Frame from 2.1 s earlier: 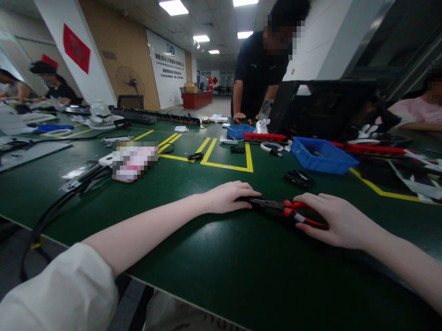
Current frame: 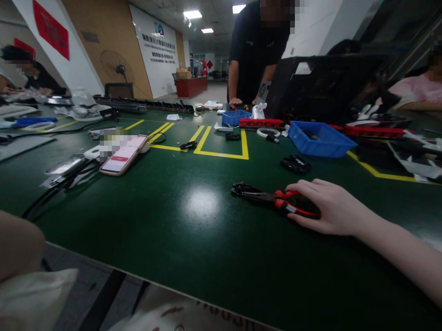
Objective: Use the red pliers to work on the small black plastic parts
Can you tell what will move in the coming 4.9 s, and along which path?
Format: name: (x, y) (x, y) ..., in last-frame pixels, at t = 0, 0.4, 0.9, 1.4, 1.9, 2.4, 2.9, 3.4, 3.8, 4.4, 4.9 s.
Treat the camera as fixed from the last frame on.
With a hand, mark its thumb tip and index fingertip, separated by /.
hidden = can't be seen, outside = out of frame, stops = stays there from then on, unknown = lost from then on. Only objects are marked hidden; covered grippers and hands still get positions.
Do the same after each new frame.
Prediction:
right hand: (288, 212)/(284, 193) (289, 212)/(283, 193) (293, 204)/(290, 185) (292, 205)/(288, 185) (289, 207)/(285, 188) (287, 210)/(282, 190) (293, 207)/(287, 187) (290, 212)/(281, 190) (291, 211)/(283, 192) (289, 211)/(282, 193) (288, 212)/(281, 194)

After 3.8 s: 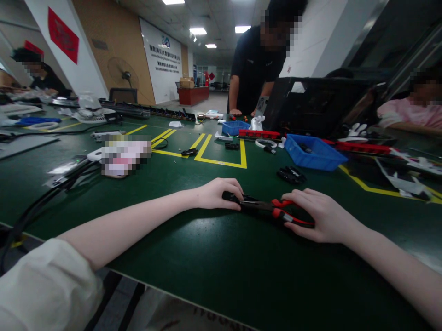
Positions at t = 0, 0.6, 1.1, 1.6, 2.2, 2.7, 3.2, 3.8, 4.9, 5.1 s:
left hand: (240, 210)/(242, 206) (240, 209)/(241, 205) (241, 209)/(250, 195) (244, 215)/(241, 200) (244, 218)/(231, 204) stops
right hand: (286, 221)/(279, 201) (284, 220)/(277, 203) (283, 222)/(277, 204) (280, 222)/(274, 204) (277, 223)/(273, 199) (279, 216)/(269, 196) (278, 217)/(271, 198) stops

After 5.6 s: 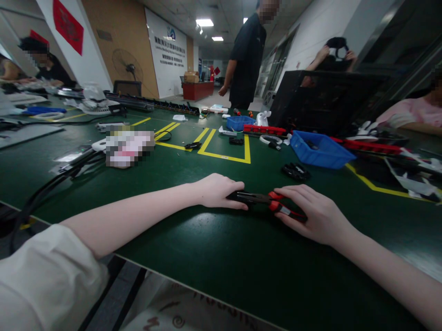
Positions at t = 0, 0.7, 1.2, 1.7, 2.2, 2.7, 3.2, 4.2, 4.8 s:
right hand: (278, 210)/(274, 192) (278, 214)/(273, 196) (274, 213)/(272, 196) (276, 212)/(272, 194) (276, 212)/(273, 195) (277, 210)/(272, 193) (284, 204)/(275, 189) (280, 210)/(275, 196) (281, 205)/(276, 189)

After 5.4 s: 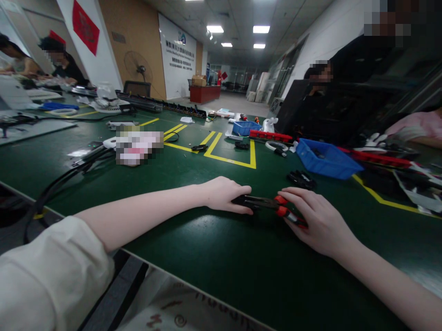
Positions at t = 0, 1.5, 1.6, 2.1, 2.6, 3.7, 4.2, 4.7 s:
right hand: (286, 213)/(279, 194) (287, 214)/(278, 194) (287, 214)/(279, 194) (288, 212)/(280, 192) (287, 213)/(281, 196) (281, 219)/(277, 204) (284, 219)/(280, 204) (281, 219)/(276, 201)

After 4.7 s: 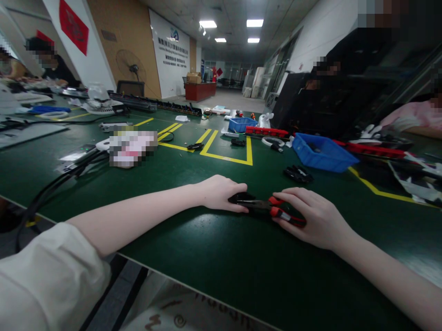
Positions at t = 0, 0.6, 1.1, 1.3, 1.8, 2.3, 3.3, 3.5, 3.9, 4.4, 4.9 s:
red-handled needle-nose pliers: (274, 207) (279, 199) (277, 203) (277, 203) (275, 205) (273, 205) (273, 205) (275, 204) (275, 205) stops

